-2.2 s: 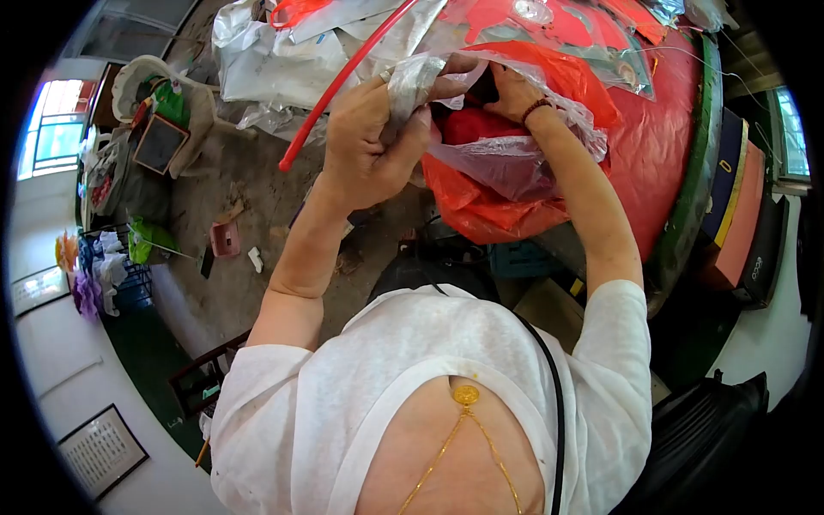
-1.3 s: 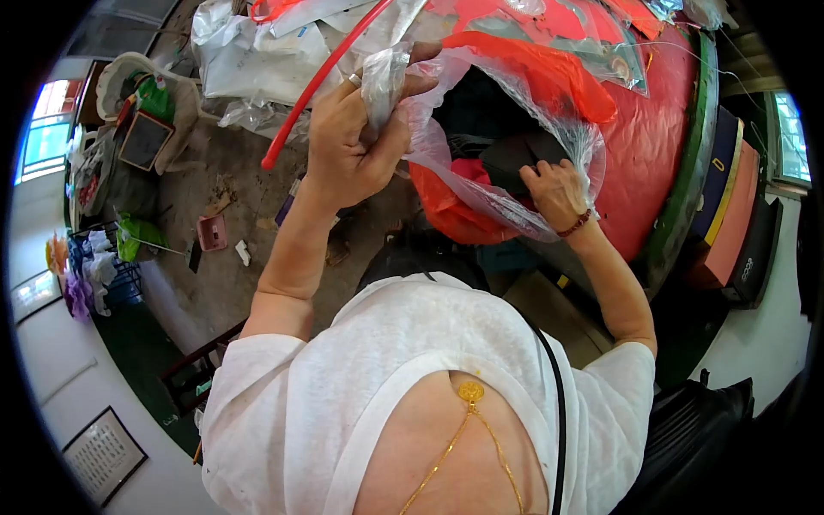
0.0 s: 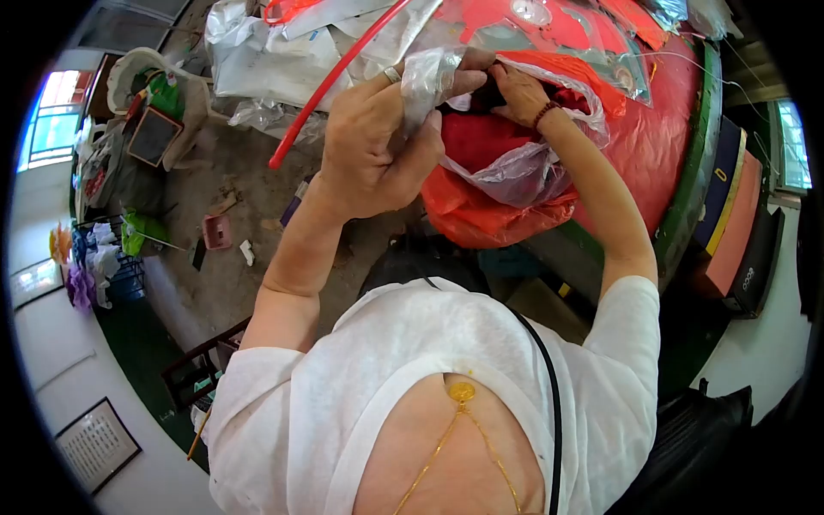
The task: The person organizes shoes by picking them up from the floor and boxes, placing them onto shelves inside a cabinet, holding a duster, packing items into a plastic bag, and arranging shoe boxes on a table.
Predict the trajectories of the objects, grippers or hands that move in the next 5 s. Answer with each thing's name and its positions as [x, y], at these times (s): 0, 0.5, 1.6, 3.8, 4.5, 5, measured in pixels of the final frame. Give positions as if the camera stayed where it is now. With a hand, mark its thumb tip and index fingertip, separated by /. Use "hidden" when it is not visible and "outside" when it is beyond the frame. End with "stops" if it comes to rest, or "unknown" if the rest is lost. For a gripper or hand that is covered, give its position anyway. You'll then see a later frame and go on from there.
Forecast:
red plastic bag with clear liner: [509, 161] [505, 151] [502, 143] [404, 8] outside outside
black shoe with flat dark sole: [487, 94] [499, 132] hidden hidden hidden hidden
left hand: [426, 120]/[457, 84] [396, 94]/[417, 56] [399, 51]/[403, 45] outside [279, 25]/[280, 28] [231, 36]/[222, 36]
right hand: [496, 103]/[489, 77] [513, 139]/[509, 134] [638, 115]/[630, 109] [486, 13]/outside [575, 214]/[578, 212] [556, 108]/[546, 101]

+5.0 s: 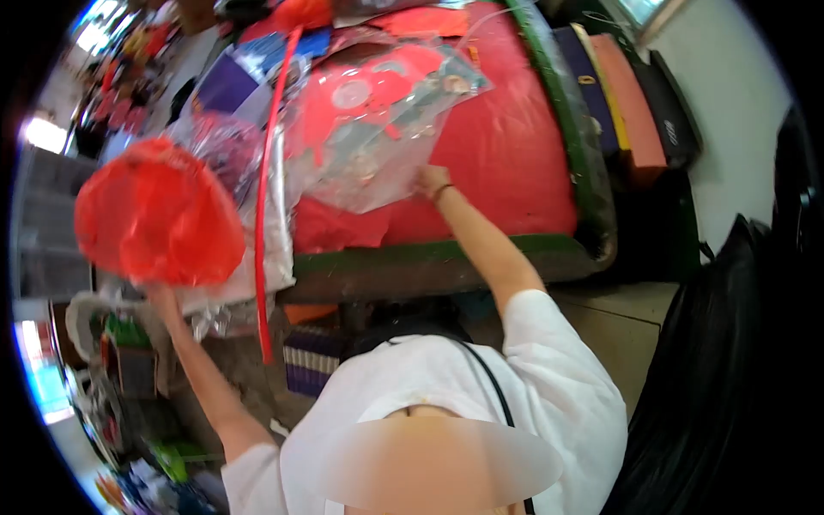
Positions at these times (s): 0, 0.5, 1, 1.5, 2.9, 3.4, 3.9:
black Ecco shoe box with sneakers: [663, 113] [663, 113] [669, 106] [667, 107] [434, 165] [437, 164] [360, 237]
dark gray Ecco box lid: [680, 103] [680, 103] [685, 97] [682, 91] [527, 145] [527, 146] [516, 165]
left hand: [151, 275]/[144, 276] [396, 240]/[392, 219] [415, 239]/[406, 220] [417, 241]/[409, 220] [416, 220]/[402, 210] [423, 218]/[425, 213] [295, 270]/[289, 253]
right hand: [420, 164]/[409, 164] [494, 140]/[502, 141] [664, 137]/[683, 140] [676, 128]/[695, 137] [572, 192]/[583, 200] [572, 186]/[566, 192] [565, 198]/[565, 205]

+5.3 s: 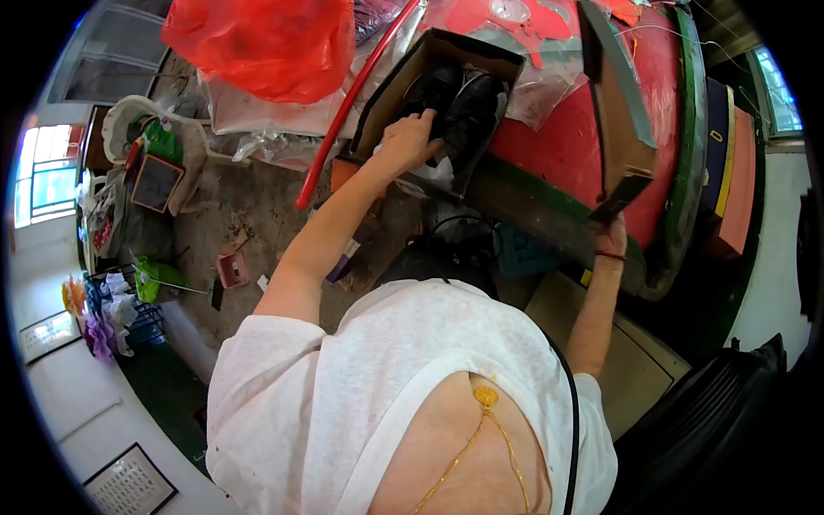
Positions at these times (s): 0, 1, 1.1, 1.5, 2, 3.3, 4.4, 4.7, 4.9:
black Ecco shoe box with sneakers: [435, 113] [445, 114] [440, 111] [448, 116] [452, 99] stops
dark gray Ecco box lid: [618, 109] [440, 101] [434, 98] [438, 96] [445, 87] stops
pink Josiny shoe box: [736, 183] [736, 183] [736, 183] [736, 183] [739, 183] [703, 228] [700, 212] [712, 209] [707, 217]
left hand: [432, 144]/[428, 118] [381, 106]/[368, 89] [377, 105]/[364, 87] [383, 98]/[362, 84] [397, 88]/[379, 72] [629, 156]/[617, 137] [708, 120]/[702, 100] [664, 95]/[661, 85] [680, 114]/[666, 96]
right hand: [616, 201]/[608, 194] [641, 168]/[630, 171] [691, 202]/[680, 198] [742, 265]/[727, 257] [748, 242]/[739, 229] [649, 250]/[647, 264] [692, 314]/[675, 286] [695, 321]/[682, 293] [679, 327]/[666, 300]

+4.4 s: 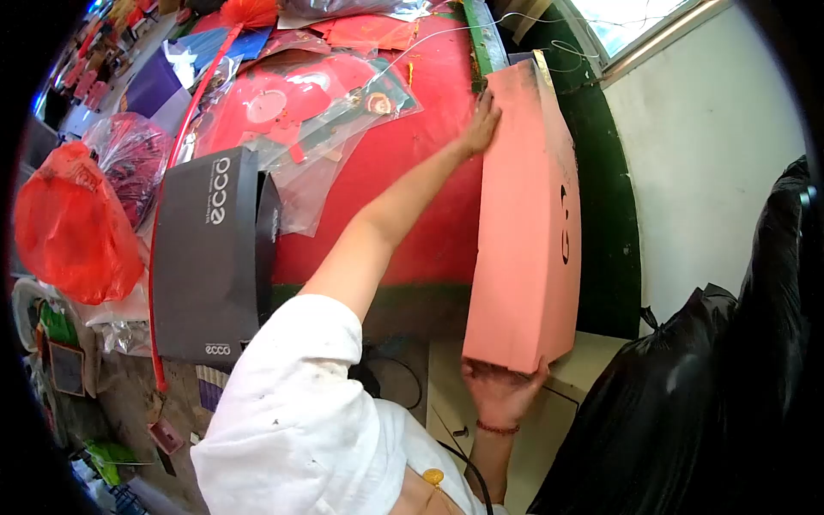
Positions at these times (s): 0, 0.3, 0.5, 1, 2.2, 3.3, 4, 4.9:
pink Josiny shoe box: [525, 221] [530, 221] [530, 228] [487, 235] [391, 170] [390, 157] [369, 147] [369, 147]
yellow and purple Exull shoe box: [530, 61] [530, 61] [530, 61] [530, 61] [551, 122] [554, 125] [468, 256] [475, 337]
left hand: [499, 109]/[488, 90] [445, 111]/[439, 100] [463, 125]/[444, 111] [425, 136]/[421, 154] [340, 129]/[311, 111] [337, 125]/[306, 108] [387, 234]/[404, 225] [508, 125]/[497, 131]
right hand: [547, 359]/[513, 336] [557, 362]/[526, 339] [544, 368]/[516, 347] [482, 367]/[469, 353] [579, 190]/[558, 189] [575, 123]/[532, 160] [453, 328]/[441, 300] [429, 461]/[420, 435]

